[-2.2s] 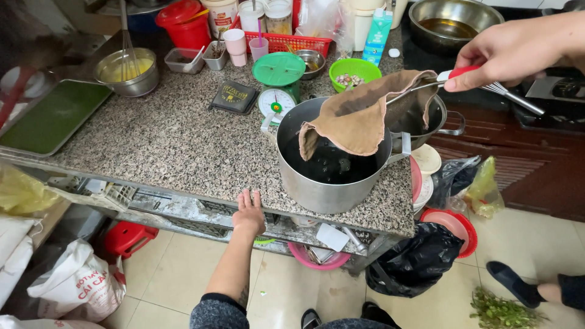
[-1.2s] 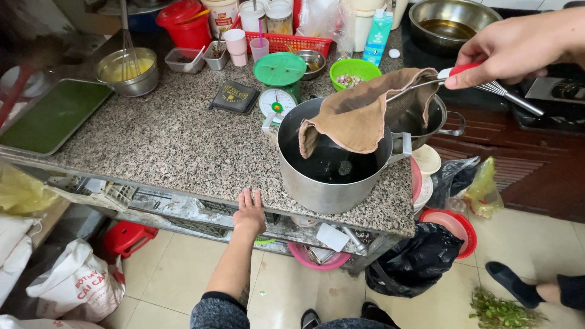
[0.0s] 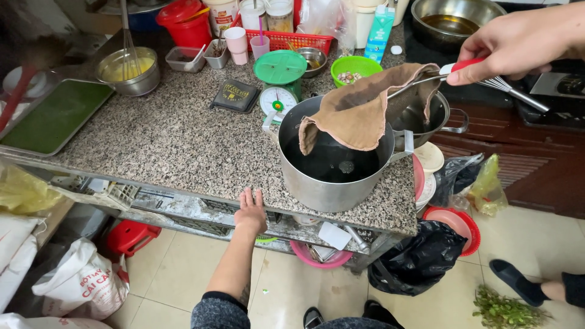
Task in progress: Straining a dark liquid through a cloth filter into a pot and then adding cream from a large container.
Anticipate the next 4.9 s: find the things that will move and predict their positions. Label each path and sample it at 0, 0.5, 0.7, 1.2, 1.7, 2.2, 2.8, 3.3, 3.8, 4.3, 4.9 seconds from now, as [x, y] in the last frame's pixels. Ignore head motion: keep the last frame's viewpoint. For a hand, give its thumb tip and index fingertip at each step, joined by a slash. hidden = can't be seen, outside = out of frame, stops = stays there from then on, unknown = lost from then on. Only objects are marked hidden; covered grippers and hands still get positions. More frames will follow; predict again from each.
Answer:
red-handled strainer lined with brown cloth: [366, 106] [370, 105] [367, 105] [357, 107] [359, 103] [375, 105] [370, 98] [378, 104] [372, 99] [371, 106] [373, 108]
right hand: [448, 85]/[472, 88] [454, 84]/[479, 87] [451, 85]/[476, 88] [439, 86]/[465, 87] [442, 82]/[465, 85] [460, 82]/[485, 85] [456, 76]/[483, 78] [463, 79]/[488, 83] [458, 77]/[489, 78] [457, 83]/[483, 86] [460, 84]/[484, 86]

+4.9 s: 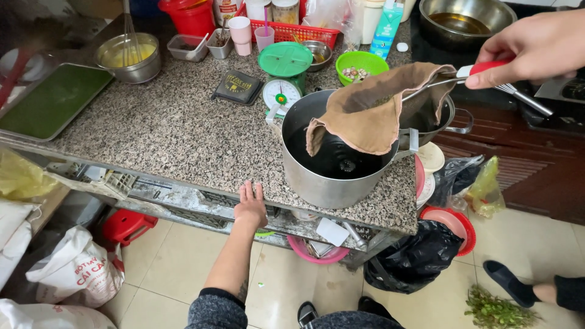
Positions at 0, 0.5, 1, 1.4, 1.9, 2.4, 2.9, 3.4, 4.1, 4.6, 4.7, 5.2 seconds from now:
red-handled strainer lined with brown cloth: [377, 106] [371, 101] [375, 83] [348, 109] [358, 73] [359, 73] [351, 104] [346, 121] [349, 120] [348, 98] [344, 120] [353, 71]
right hand: [467, 85]/[491, 88] [463, 83]/[491, 86] [471, 66]/[491, 66] [425, 114]/[438, 114] [438, 92]/[456, 85] [437, 92]/[458, 86] [422, 119]/[438, 115] [411, 134]/[430, 131] [420, 135]/[435, 132] [426, 126]/[437, 119] [415, 141]/[427, 137] [437, 109]/[451, 103]

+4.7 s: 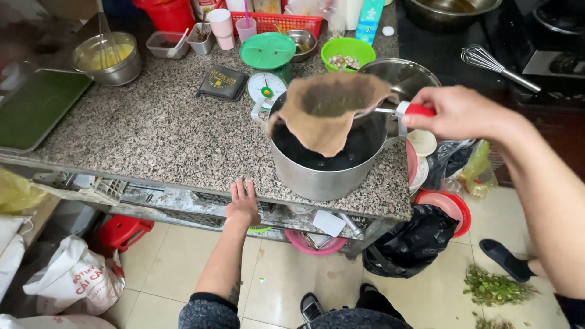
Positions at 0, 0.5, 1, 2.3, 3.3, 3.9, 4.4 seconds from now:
red-handled strainer lined with brown cloth: [333, 107] [338, 56] [337, 66] [403, 94] [395, 96] stops
left hand: [248, 211]/[248, 181] [247, 211]/[247, 181] [248, 211]/[247, 181] [258, 215]/[242, 183] [262, 221]/[239, 188] [258, 197]/[250, 187] [144, 108]/[167, 95]
right hand: [404, 122]/[415, 118] [423, 88]/[437, 81] [421, 91]/[432, 84] [444, 110]/[445, 114] [430, 106]/[434, 95] [264, 127]/[267, 99] [138, 109]/[132, 87]

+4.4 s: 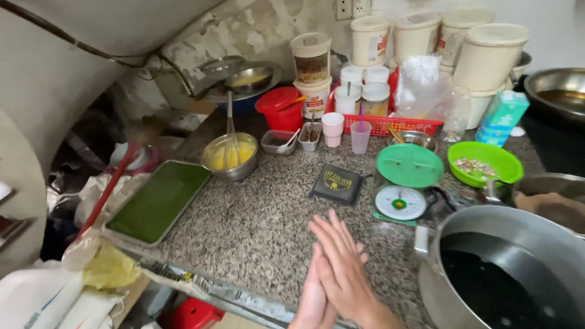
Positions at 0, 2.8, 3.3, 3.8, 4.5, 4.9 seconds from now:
large cream plastic tub: [417, 38] [394, 15] [328, 52] [281, 213] [299, 238] [302, 240]
round white tub lid with label: [418, 19] outside [325, 27] [273, 173] [274, 210] [275, 214]
left hand: [318, 247]/[331, 224] [380, 13]/[381, 14] [306, 65]/[304, 65] [258, 218]/[253, 221] [287, 257]/[292, 229] [300, 255]/[299, 235]

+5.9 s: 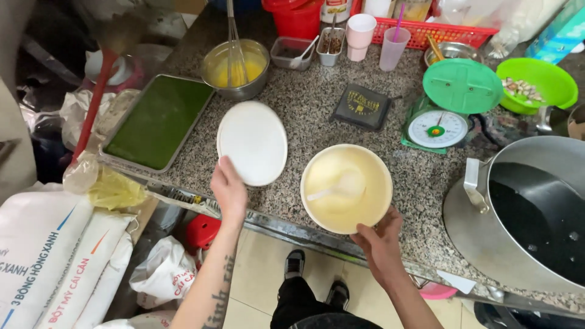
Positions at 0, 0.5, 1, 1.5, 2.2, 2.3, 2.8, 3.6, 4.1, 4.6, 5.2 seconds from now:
large cream plastic tub: [346, 189] [334, 193] [330, 193] [344, 127] [350, 113] [351, 120] [346, 144] [506, 48] [497, 46] [496, 49] [494, 50]
round white tub lid with label: [252, 143] [285, 187] stops
large white plastic spoon: [340, 187] [340, 187] [333, 197] [317, 130] [312, 115] [314, 114] [331, 138] [345, 42] [340, 82] [369, 84] [367, 89]
left hand: [222, 160]/[236, 163] [257, 192]/[256, 185] [310, 205]/[311, 202] [280, 171]/[291, 152] [275, 168]/[285, 146] [277, 170]/[285, 148] [296, 170]/[305, 152] [292, 90]/[300, 80] [299, 125]/[303, 113] [323, 129]/[325, 115] [322, 134]/[321, 118]
right hand: [360, 224]/[382, 208] [356, 225]/[366, 220] [360, 220]/[363, 216] [377, 159]/[384, 157] [385, 149]/[389, 148] [387, 153]/[392, 154] [377, 174]/[386, 172] [561, 48]/[551, 70] [546, 43]/[538, 55] [547, 37]/[534, 51] [575, 21]/[558, 47]

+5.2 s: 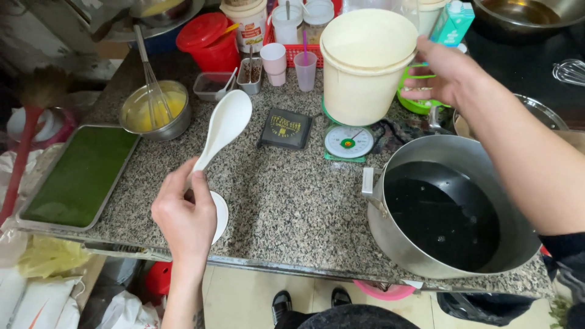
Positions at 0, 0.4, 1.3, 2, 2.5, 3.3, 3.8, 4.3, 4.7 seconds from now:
large cream plastic tub: [366, 67] [359, 66] [572, 148] [566, 185] [497, 184] [544, 197] outside outside outside
large white plastic spoon: [224, 126] [227, 139] [281, 181] [297, 206] [459, 168] [509, 215] [547, 196] [551, 186] [546, 176]
left hand: [196, 174]/[196, 157] [204, 185]/[202, 167] [247, 214]/[252, 200] [259, 239]/[268, 224] [407, 197]/[420, 188] [485, 219]/[506, 222] [481, 197]/[499, 194] [476, 185]/[492, 180] [471, 175]/[482, 170]
right hand: [417, 37]/[413, 59] [395, 43]/[399, 52] [578, 182]/outside [561, 223]/outside [558, 231]/[583, 234] [570, 236]/outside outside outside outside

